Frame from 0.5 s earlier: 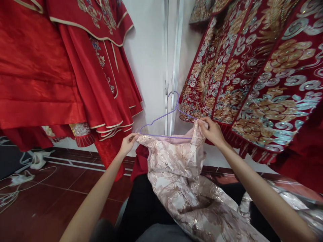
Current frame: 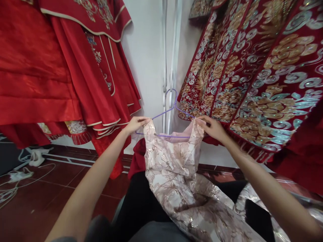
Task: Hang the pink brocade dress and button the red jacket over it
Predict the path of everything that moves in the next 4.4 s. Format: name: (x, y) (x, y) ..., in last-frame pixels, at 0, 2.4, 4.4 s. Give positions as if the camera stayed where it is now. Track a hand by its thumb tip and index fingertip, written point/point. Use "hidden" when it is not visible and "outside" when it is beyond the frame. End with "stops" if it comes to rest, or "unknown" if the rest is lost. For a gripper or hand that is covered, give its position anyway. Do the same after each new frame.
left hand: (148, 122)/(149, 120) (151, 140)/(151, 138) (146, 130)/(145, 129)
right hand: (199, 122)/(197, 120) (193, 129)/(193, 126) (194, 140)/(196, 140)

